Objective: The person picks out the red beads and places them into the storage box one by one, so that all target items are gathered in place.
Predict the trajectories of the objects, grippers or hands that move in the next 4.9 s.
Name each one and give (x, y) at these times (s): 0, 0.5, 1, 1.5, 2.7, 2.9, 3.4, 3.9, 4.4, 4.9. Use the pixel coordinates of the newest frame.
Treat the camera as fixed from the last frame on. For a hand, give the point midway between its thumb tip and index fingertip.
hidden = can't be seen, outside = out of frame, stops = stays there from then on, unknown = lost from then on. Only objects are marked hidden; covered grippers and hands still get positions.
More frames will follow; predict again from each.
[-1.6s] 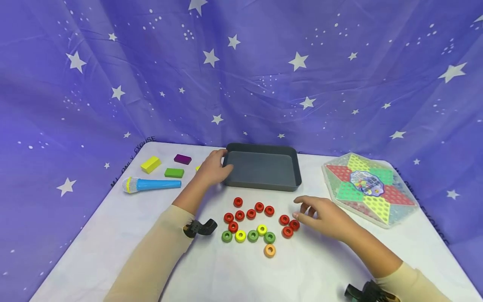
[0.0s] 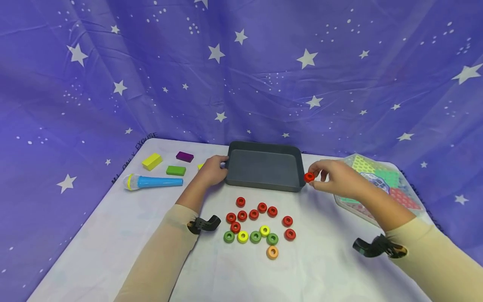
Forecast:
red bead: (309, 177) (295, 156) (284, 153) stops
red bead: (290, 234) (290, 234) (290, 234) (290, 234) (290, 234) (289, 234) (297, 193) (284, 156) (276, 151) (273, 155)
right hand: (314, 183) (301, 159) (289, 156) (288, 159) (293, 240) (291, 240) (298, 198) (287, 158) (278, 152) (275, 158)

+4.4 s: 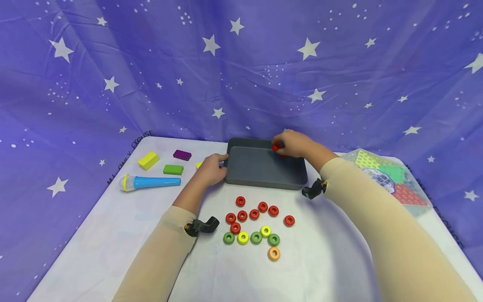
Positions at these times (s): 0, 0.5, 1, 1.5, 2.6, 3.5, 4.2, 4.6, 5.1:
red bead: (289, 221) (289, 221) (289, 221) (289, 221) (289, 158) (266, 148) stops
right hand: (278, 150) (275, 155) (281, 144) (292, 212) (291, 161) (268, 149) (269, 148) (280, 190) (276, 212)

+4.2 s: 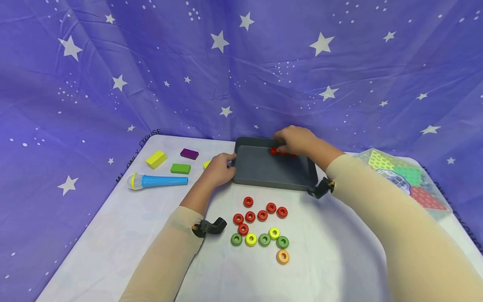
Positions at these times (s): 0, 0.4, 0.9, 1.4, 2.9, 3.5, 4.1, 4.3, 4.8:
red bead: (282, 212) (282, 212) (284, 210) (299, 172) (265, 147) stops
right hand: (278, 148) (289, 191) (285, 214) (300, 176) (268, 151) (268, 148) (274, 200) (273, 208) (277, 208)

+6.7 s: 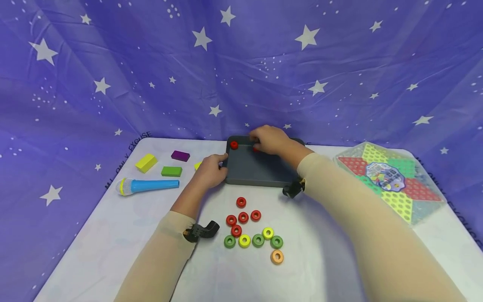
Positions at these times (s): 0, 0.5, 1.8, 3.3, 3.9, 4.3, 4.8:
red bead: (256, 216) (256, 216) (274, 183) (246, 145) stops
right hand: (255, 146) (264, 165) (274, 189) (247, 148) (247, 142) (248, 164) (242, 206)

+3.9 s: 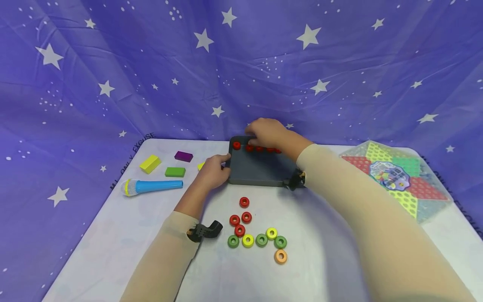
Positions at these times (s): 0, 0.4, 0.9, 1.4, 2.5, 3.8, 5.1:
red bead: (244, 202) (244, 202) (244, 202) (247, 203) (249, 151) (238, 154) (238, 155)
red bead: (246, 217) (246, 217) (246, 217) (246, 217) (246, 217) (246, 217) (260, 207)
right hand: (249, 142) (251, 164) (245, 206) (246, 208) (248, 153) (240, 154) (259, 213)

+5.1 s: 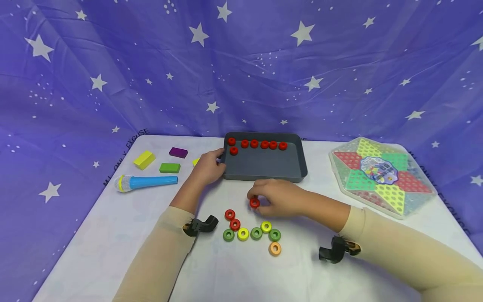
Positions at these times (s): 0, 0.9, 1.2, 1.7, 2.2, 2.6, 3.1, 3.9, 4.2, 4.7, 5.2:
red bead: (254, 202) (247, 146) (246, 148) (245, 152) stops
red bead: (229, 215) (229, 215) (229, 215) (229, 215) (229, 215) (229, 215) (232, 216) (270, 174) (266, 153) (256, 151) (256, 153)
right hand: (254, 208) (248, 147) (247, 150) (246, 154) (245, 161) (235, 212) (232, 220) (269, 177) (266, 156) (257, 153) (257, 147)

